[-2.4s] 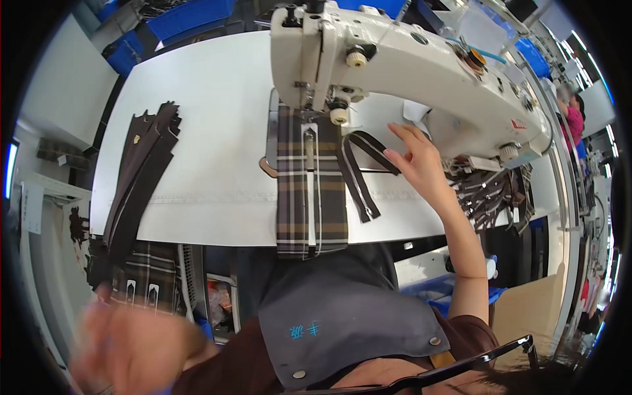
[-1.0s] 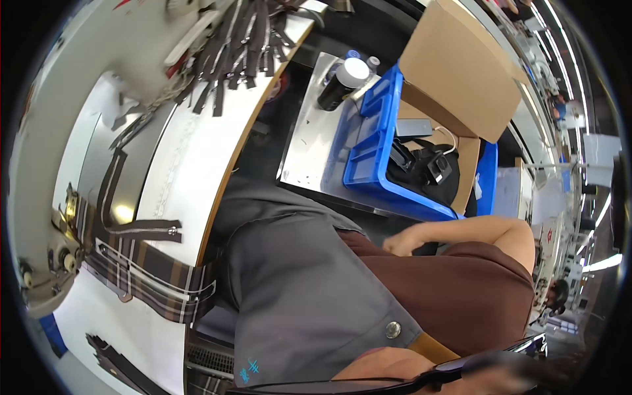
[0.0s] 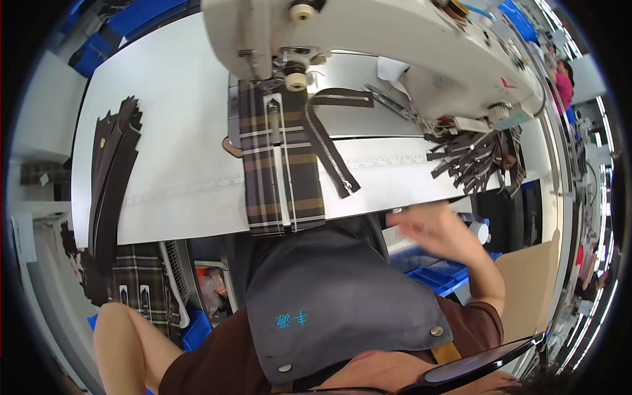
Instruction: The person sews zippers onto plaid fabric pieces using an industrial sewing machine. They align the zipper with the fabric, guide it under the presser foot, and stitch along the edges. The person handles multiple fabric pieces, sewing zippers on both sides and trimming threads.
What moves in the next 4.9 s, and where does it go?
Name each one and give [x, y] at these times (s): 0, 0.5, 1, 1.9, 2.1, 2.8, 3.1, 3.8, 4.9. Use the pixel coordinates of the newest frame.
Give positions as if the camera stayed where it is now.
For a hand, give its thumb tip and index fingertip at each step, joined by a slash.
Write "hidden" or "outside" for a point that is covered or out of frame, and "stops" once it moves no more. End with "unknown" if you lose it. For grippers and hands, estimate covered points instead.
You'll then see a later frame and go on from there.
plaid fabric panel with slit: [280, 158] [280, 158] [280, 158] [292, 151] [302, 152] [275, 151] [275, 151] [275, 151] [268, 165]
brown zipper with metal teeth: [315, 126] [312, 135] [317, 173] [279, 187] [281, 193] [284, 196] [284, 199] [295, 202] [286, 160]
right hand: [404, 235]/[393, 223] [345, 94]/[341, 90] [322, 138]/[299, 124] [313, 125]/[316, 124] [322, 121]/[325, 121] [333, 107]/[337, 107] [332, 125]/[336, 123] [311, 188]/[291, 166] [286, 126]/[279, 115]

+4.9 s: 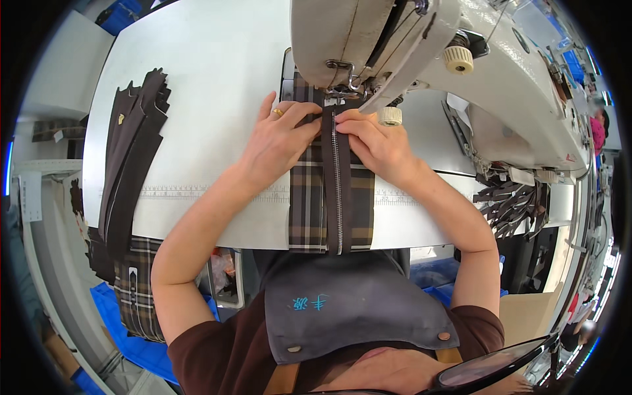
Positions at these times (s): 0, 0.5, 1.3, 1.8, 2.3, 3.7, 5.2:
plaid fabric panel with slit: [316, 178] [315, 178] [316, 177] [318, 167] [317, 160] [315, 175] [353, 188]
dark brown fabric strip: hidden hidden hidden hidden [138, 174] [275, 200] [305, 186]
left hand: [310, 137]/[318, 123] [313, 134]/[322, 120] [311, 135]/[322, 121] [310, 132]/[322, 117] [172, 168]/[160, 159] [269, 194]/[284, 165] [291, 140]/[328, 121]

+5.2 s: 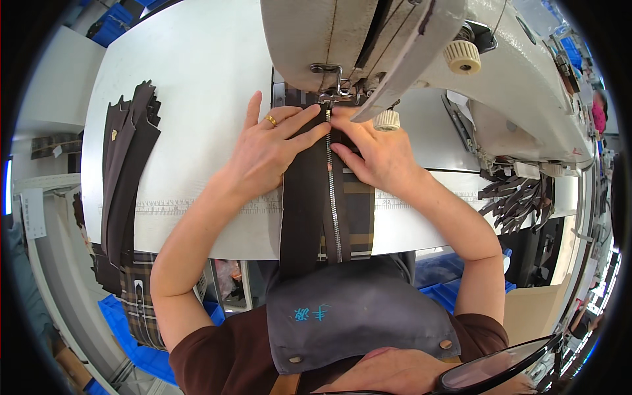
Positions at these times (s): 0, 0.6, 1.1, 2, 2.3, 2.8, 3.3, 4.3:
plaid fabric panel with slit: [354, 193] [355, 189] [356, 179] [354, 179] [353, 179] [355, 185] [354, 179] [357, 178]
right hand: [337, 147]/[335, 117] [338, 141]/[339, 104] unknown

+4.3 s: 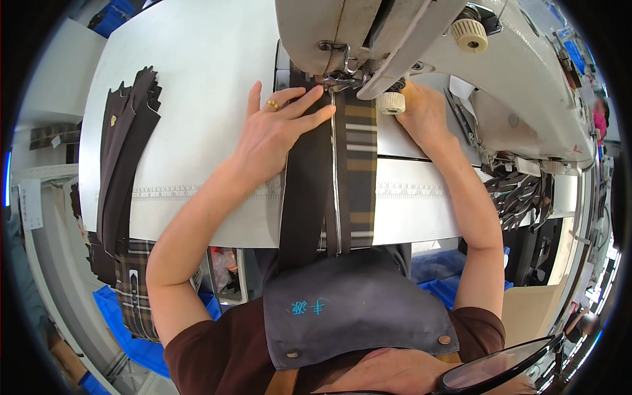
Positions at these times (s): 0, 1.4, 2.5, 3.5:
plaid fabric panel with slit: [357, 168] [356, 173] [360, 184] [355, 186]
brown zipper with metal teeth: [337, 168] [336, 170] [342, 182] [334, 184]
left hand: [285, 128]/[329, 108] [305, 236]/[317, 223] [304, 245]/[318, 226] [292, 240]/[316, 228]
right hand: [387, 93]/[393, 92] [357, 244]/[341, 232] [352, 251]/[344, 245] [345, 260]/[335, 250]

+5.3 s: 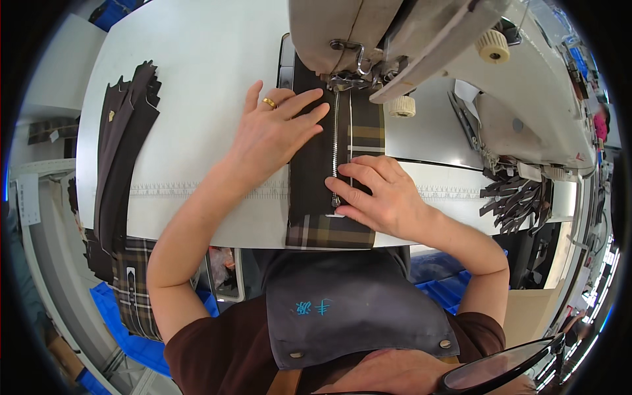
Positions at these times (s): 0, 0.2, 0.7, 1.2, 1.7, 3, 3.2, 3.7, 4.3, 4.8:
plaid fabric panel with slit: [360, 146] [361, 126] [338, 163] [337, 144] [337, 142] [335, 143] [327, 135] stops
brown zipper with metal teeth: [338, 133] [338, 116] [337, 102] stops
dark brown fabric strip: [312, 148] [311, 146] [311, 89] [312, 82] [311, 77] [311, 75] [313, 71] hidden hidden hidden
left hand: [313, 133]/[324, 103] [315, 132]/[325, 104] [318, 137]/[326, 112] [316, 110]/[327, 97] [316, 108]/[328, 97] [322, 104]/[321, 95] [320, 96]/[320, 93] stops
right hand: [344, 211]/[335, 184] [343, 187]/[335, 159] [343, 137]/[338, 114] [379, 111]/[372, 103] [370, 90]/[362, 95] [339, 116]/[345, 102] [339, 186]/[338, 163] [342, 173]/[335, 158] [342, 181]/[336, 163] [341, 182]/[335, 163]

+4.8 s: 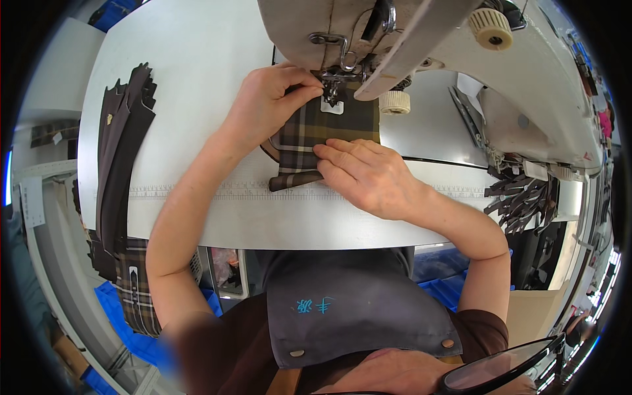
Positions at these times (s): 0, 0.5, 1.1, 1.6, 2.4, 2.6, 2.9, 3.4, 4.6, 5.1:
plaid fabric panel with slit: [326, 130] [329, 141] [329, 141] [328, 142] [327, 130] [326, 128] [327, 123] [327, 124] [274, 66] [259, 146]
brown zipper with metal teeth: [333, 95] [333, 97] [332, 95] [334, 94] [332, 85] [332, 85] hidden hidden [217, 11] [265, 184]
dark brown fabric strip: hidden [309, 78] [308, 77] [307, 75] [303, 66] [301, 64] hidden hidden [215, 35] [285, 198]
left hand: [315, 91]/[315, 87] [302, 114]/[320, 101] [303, 115]/[323, 102] [299, 116]/[323, 103] [304, 98]/[319, 93] [303, 96]/[320, 91] [302, 92]/[318, 88] [301, 93]/[318, 89] [178, 21]/[176, 7] [292, 308]/[311, 279]
right hand: [338, 182]/[332, 162] [355, 127]/[341, 110] [339, 106]/[341, 88] [358, 123]/[337, 105] [358, 110]/[335, 93] [357, 108]/[334, 91] [361, 105]/[334, 87] [360, 106]/[336, 90] [349, 127]/[358, 95] [371, 64]/[379, 66]

